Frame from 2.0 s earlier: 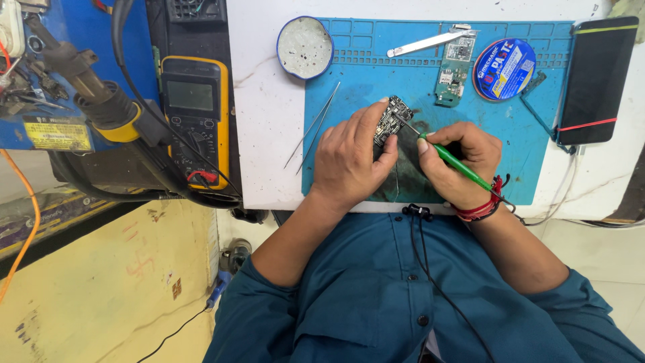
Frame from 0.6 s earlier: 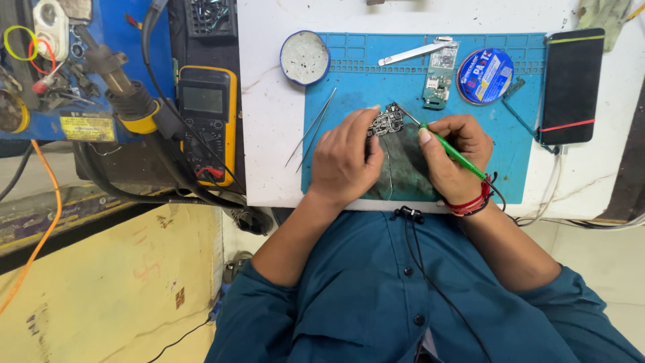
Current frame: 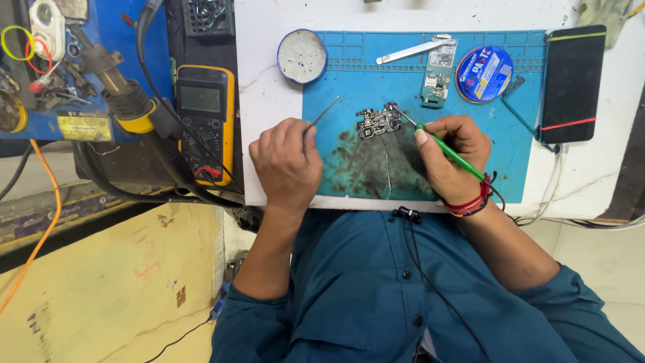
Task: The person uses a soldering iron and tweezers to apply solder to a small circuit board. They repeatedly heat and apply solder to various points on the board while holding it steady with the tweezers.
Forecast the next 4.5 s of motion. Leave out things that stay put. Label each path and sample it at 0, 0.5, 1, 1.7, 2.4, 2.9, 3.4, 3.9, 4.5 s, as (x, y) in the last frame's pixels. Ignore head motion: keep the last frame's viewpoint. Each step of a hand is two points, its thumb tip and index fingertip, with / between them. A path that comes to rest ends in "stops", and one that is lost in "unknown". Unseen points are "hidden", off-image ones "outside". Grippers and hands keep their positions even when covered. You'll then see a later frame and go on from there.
green soldering iron: (444, 147) (443, 145) (442, 144) (439, 144) (439, 144) (440, 146) (440, 147) (445, 142) (424, 148)
thin dark steel tweezers: (311, 125) (297, 123) (262, 93) (268, 74) (263, 76) (273, 72) (269, 75) (293, 106) (325, 122)
left hand: (312, 131)/(306, 125) (306, 123)/(302, 106) (282, 81)/(276, 66) (288, 63)/(281, 50) (281, 54)/(277, 44) (292, 55)/(285, 42) (286, 57)/(282, 47) (314, 92)/(313, 84) (352, 116)/(353, 109)
right hand: (422, 133)/(430, 129) (422, 132)/(428, 128) (422, 131)/(428, 127) (420, 132)/(426, 128) (418, 132)/(424, 127) (418, 133)/(424, 129) (417, 134)/(424, 130) (426, 128)/(427, 117) (401, 144)/(407, 122)

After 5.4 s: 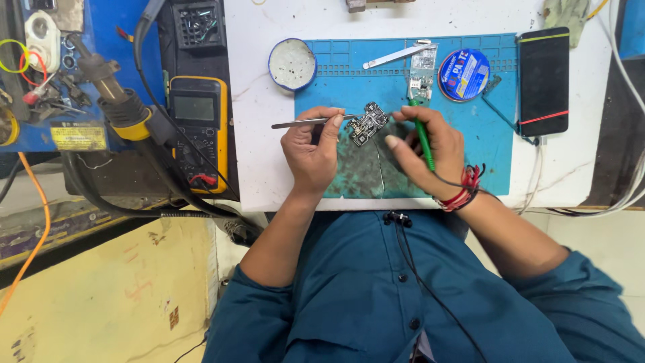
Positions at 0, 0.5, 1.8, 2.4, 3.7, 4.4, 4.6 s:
green soldering iron: (421, 133) (398, 124) (422, 145) stops
right hand: (393, 141)/(407, 110) (366, 147)/(386, 104) (403, 135)/(411, 134) stops

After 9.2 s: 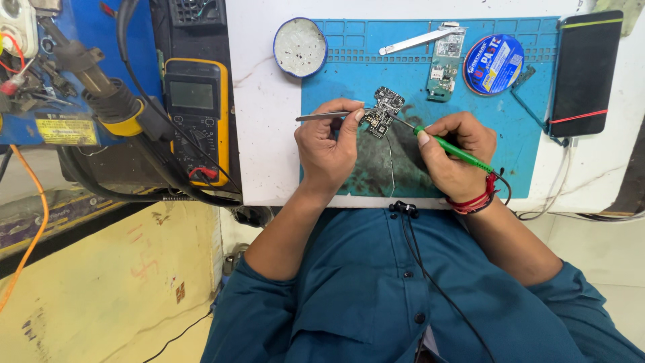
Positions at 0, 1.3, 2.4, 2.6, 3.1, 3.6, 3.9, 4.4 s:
green soldering iron: (446, 146) (445, 147) (421, 119) (421, 121) (443, 136) (440, 144) stops
right hand: (424, 132)/(432, 133) (425, 133)/(431, 133) (396, 125)/(405, 93) (387, 134)/(404, 99) (424, 127)/(434, 116) (421, 134)/(428, 132) stops

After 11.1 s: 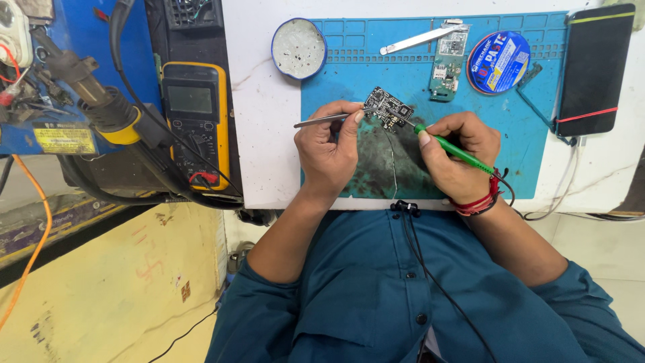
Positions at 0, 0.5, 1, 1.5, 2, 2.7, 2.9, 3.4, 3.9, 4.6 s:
thin dark steel tweezers: (332, 118) (331, 117) (332, 118) (342, 122) (344, 122) (341, 120) stops

